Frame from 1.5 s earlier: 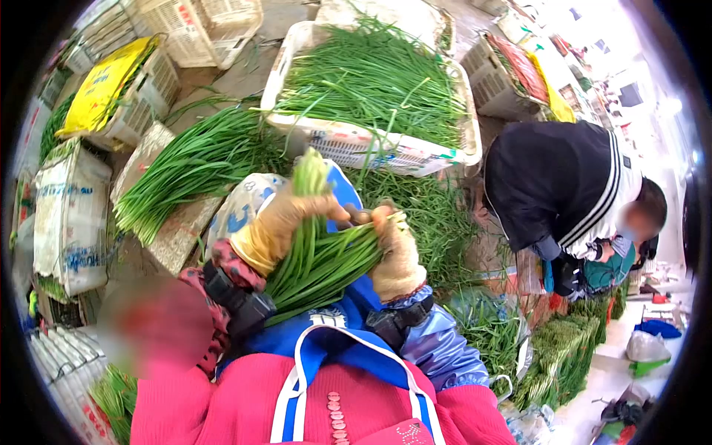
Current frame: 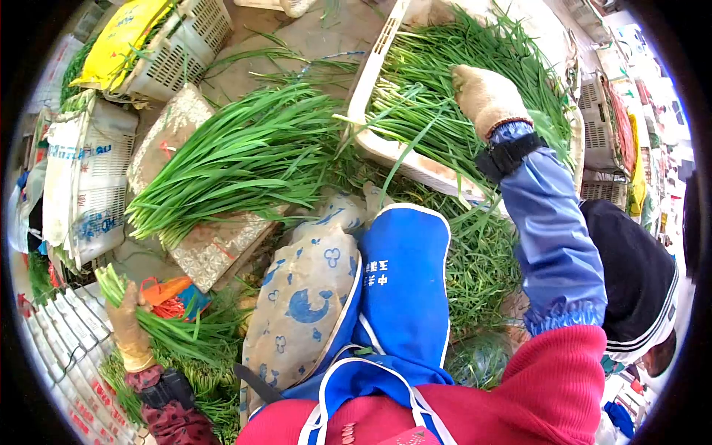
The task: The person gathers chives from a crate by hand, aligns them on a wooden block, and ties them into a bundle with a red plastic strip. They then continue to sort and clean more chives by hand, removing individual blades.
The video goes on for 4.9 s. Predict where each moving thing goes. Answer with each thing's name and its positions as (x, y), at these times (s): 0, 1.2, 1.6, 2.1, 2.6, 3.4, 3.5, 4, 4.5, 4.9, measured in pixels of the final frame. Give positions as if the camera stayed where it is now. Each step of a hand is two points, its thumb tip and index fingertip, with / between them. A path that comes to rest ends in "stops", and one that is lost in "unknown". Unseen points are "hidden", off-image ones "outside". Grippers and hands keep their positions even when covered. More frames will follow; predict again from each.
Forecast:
small handful of trimmed chives: (161, 326) (183, 339) (177, 356) (330, 405) (135, 341) (110, 369) (110, 380) (103, 391) (142, 313) (186, 238)
handful of green chives: (478, 106) (558, 342) (594, 275) (487, 242) (596, 114) (465, 136) stops
left hand: (130, 280)/(125, 276) (142, 291)/(144, 299) (145, 309)/(141, 301) (426, 426)/(441, 377) (176, 327)/(167, 299) (69, 349)/(62, 335) (65, 363)/(59, 351) (82, 375)/(74, 372) (109, 315)/(120, 304) (169, 237)/(185, 222)
right hand: (459, 84)/(455, 77) (610, 348)/(612, 342) (640, 301)/(642, 285) (442, 374)/(431, 309) (561, 183)/(542, 147) (156, 363)/(83, 331) (147, 393)/(102, 372) (167, 399)/(118, 370) (162, 308)/(144, 294) (193, 247)/(183, 231)

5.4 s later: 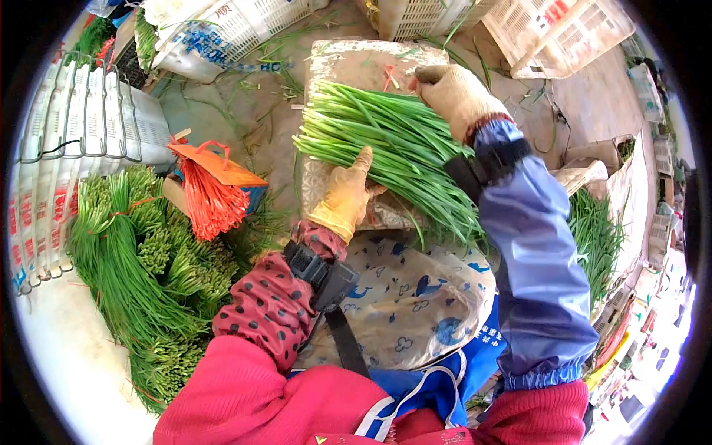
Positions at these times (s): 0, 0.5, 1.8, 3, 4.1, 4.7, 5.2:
large bundle of aligned chives: (389, 145) (377, 152) (403, 145) (399, 146) (400, 144) (398, 142) (414, 145)
red plastic strip: (389, 77) (390, 73) (375, 156) (383, 138) (381, 109) (382, 113) hidden
left hand: (369, 149)/(370, 145) (370, 139)/(375, 144) (378, 147)/(384, 160) (371, 162)/(373, 168) (379, 117)/(383, 123) (387, 121)/(387, 127) (358, 122)/(364, 95)
right hand: (416, 85)/(416, 80) (391, 92)/(394, 85) (380, 98)/(386, 94) (386, 97)/(391, 94) (386, 111)/(386, 101) (384, 104)/(383, 102) (374, 107)/(372, 102)

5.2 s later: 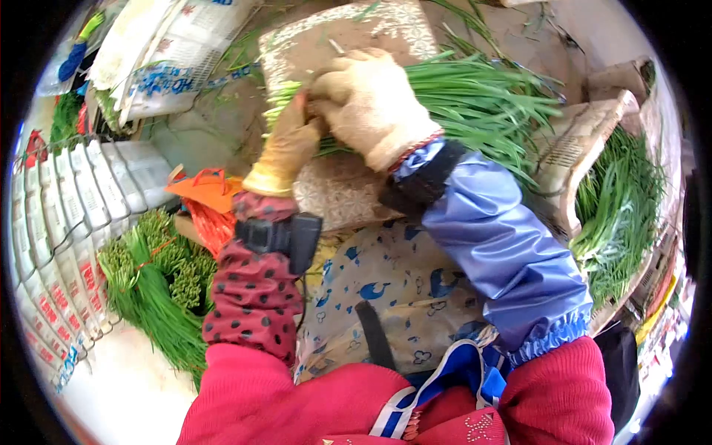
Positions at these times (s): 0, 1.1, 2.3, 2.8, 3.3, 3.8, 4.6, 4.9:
large bundle of aligned chives: (417, 106) (382, 122) (375, 61) (403, 92) (391, 89) (397, 90) (438, 109) (419, 91)
red plastic strip: hidden (353, 111) (281, 97) (345, 100) (342, 100) (364, 131) (393, 176) (313, 248)
left hand: (321, 117)/(319, 82) (348, 118)/(346, 101) (285, 104)/(278, 84) (346, 103)/(345, 92) (353, 137)/(326, 75) (342, 94)/(333, 62) (379, 159)/(405, 67) (446, 75)/(415, 53)
right hand: (322, 101)/(318, 94) (489, 144)/(460, 71) (594, 44)/outside (344, 110)/(349, 95) (333, 79)/(327, 76) (311, 130)/(309, 120) (402, 318)/(405, 281) (441, 350)/(434, 326)

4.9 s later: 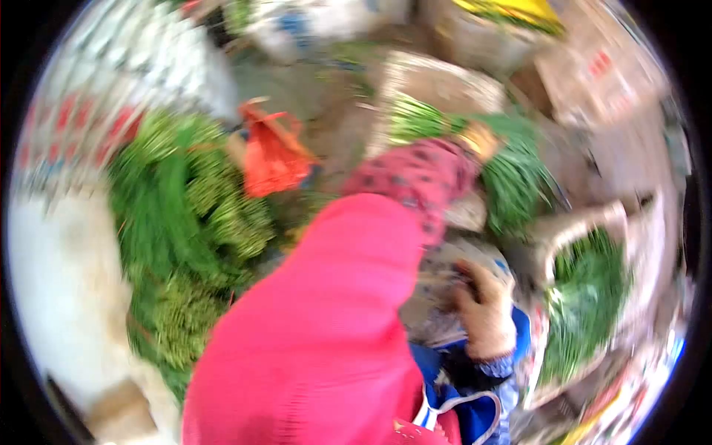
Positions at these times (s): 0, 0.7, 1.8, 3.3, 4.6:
handful of green chives: (573, 311) hidden hidden (560, 300) (535, 289)
large bundle of aligned chives: (478, 145) (66, 219) hidden hidden hidden
red plastic strip: (393, 187) (99, 228) hidden hidden hidden
left hand: (501, 142)/(487, 121) (47, 232)/(47, 203) (88, 295)/(81, 292) (520, 311)/(525, 290) (381, 144)/(376, 145)
right hand: (461, 289)/(463, 263) (440, 247)/(445, 237) (424, 276)/(428, 267) (538, 300)/(552, 273) (528, 293)/(544, 265)

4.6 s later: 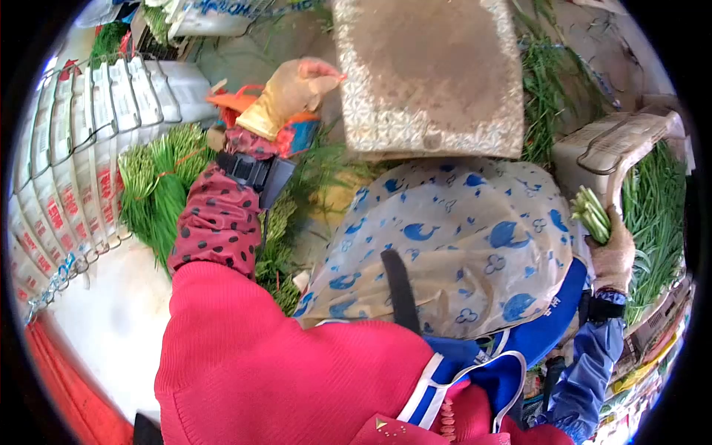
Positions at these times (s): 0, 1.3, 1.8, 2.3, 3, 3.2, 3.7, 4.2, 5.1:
handful of green chives: (601, 225) (470, 64) (480, 82) stops
red plastic strip: (325, 73) (382, 51) (374, 77) stops
thick bunch of untrimmed chives: hidden hidden hidden (657, 298) (652, 256) (650, 262) (660, 282) (640, 310) (608, 419)
left hand: (340, 81)/(339, 82) (394, 90)/(369, 61) (386, 81)/(368, 55) (393, 53)/(377, 22) (391, 77)/(374, 42) (398, 64)/(385, 43) (620, 205)/(635, 170) (635, 335)/(624, 329) (560, 440)/(584, 428)
right hand: (592, 239)/(611, 201) (393, 21)/outside (577, 122)/(589, 73) (612, 345)/(627, 347) (625, 315)/(651, 298) (629, 315)/(650, 301) (653, 333)/(655, 331) (594, 369)/(614, 358) unknown

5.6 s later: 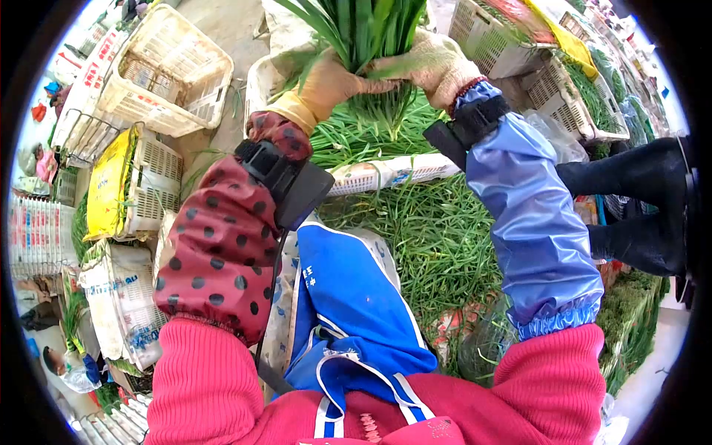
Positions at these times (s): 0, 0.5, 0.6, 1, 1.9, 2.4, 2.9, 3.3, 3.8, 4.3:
thick bunch of untrimmed chives: (373, 50) (369, 97) (380, 77) (391, 65) (360, 242) (354, 267) (341, 305) (350, 292) (357, 280) (341, 286)
left hand: (391, 92)/(377, 49) (389, 81)/(401, 54) (375, 74)/(356, 49) (328, 186)/(369, 169) (376, 283)/(399, 272) (330, 353)/(346, 324) (303, 384)/(315, 356) (300, 376)/(322, 345) (302, 360)/(315, 328) (277, 326)/(297, 302)
right hand: (380, 72)/(369, 49) (350, 45)/(355, 33) (354, 13)/(361, 3) (381, 45)/(377, 35) (411, 335)/(403, 305) (491, 232)/(459, 210) (528, 225)/(522, 222) (454, 245)/(448, 230) (517, 241)/(539, 200) (406, 304)/(405, 289)

